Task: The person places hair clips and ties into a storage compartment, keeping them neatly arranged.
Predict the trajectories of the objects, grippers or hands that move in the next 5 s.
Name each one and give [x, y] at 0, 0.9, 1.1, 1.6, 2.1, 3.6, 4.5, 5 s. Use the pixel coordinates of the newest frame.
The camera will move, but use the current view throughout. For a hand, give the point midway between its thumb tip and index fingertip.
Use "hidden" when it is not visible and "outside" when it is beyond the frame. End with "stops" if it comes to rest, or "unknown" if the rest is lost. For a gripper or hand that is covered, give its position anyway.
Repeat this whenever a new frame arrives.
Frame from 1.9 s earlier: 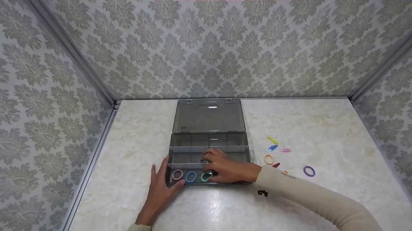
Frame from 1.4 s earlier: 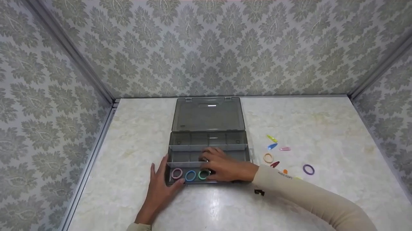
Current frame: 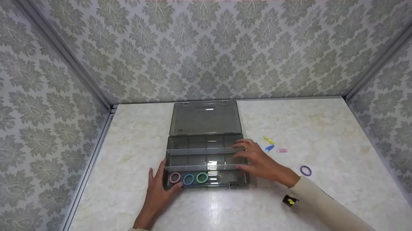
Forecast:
peach hair tie: [265, 160] [265, 160] [265, 160] [265, 160] [265, 160] [246, 158] [228, 172] [221, 173]
right hand: [231, 162] [259, 154] [260, 157] [261, 157] [261, 159] [240, 159] [223, 171] [217, 173]

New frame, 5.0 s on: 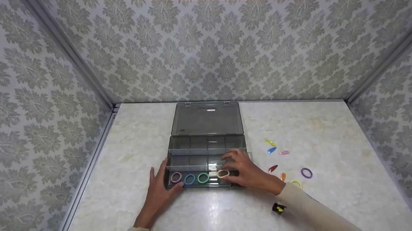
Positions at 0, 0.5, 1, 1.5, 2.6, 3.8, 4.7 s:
right hand: [218, 174] [213, 177] [212, 177] [214, 174] [254, 155] [282, 151] [282, 151]

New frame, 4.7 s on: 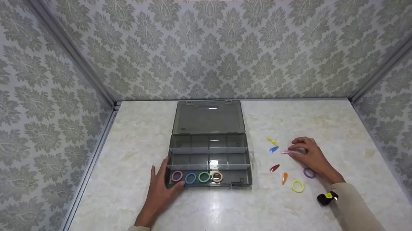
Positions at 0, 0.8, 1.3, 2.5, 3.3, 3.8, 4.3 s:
pink hair clip: [286, 152] [286, 150] [287, 149] [286, 143] [270, 140] [258, 141] [247, 143]
right hand: [284, 150] [285, 151] [285, 152] [285, 144] [269, 142] [258, 144] [247, 144]

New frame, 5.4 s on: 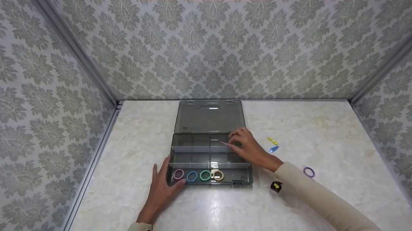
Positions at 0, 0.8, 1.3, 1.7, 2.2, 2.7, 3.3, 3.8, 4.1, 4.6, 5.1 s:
pink hair clip: [224, 143] [211, 147] [201, 152] [196, 154] [189, 156] [184, 159] [182, 162] stops
right hand: [225, 144] [211, 147] [200, 151] [195, 153] [186, 155] [182, 156] [179, 156] [181, 155] [192, 148] [210, 144] [225, 143]

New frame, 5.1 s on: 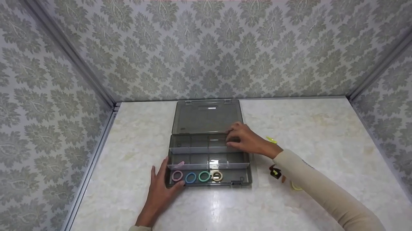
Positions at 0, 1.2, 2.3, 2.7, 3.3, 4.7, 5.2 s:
yellow hair clip: [272, 140] [272, 140] [272, 140] [271, 140] [271, 139] [243, 137] [227, 136]
right hand: [223, 143] [254, 138] [271, 142] [270, 141] [271, 142] [244, 137] [229, 136]

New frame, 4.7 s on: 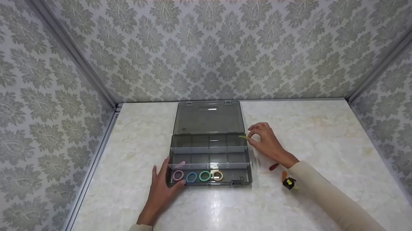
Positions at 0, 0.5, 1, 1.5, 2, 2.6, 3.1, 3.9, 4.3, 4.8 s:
yellow hair clip: [243, 137] [228, 136] [216, 142] [208, 150] [202, 154] [199, 158] [194, 161] stops
right hand: [244, 138] [229, 137] [216, 141] [208, 147] [202, 151] [198, 154] [191, 157] [196, 155] [208, 149] [223, 144]

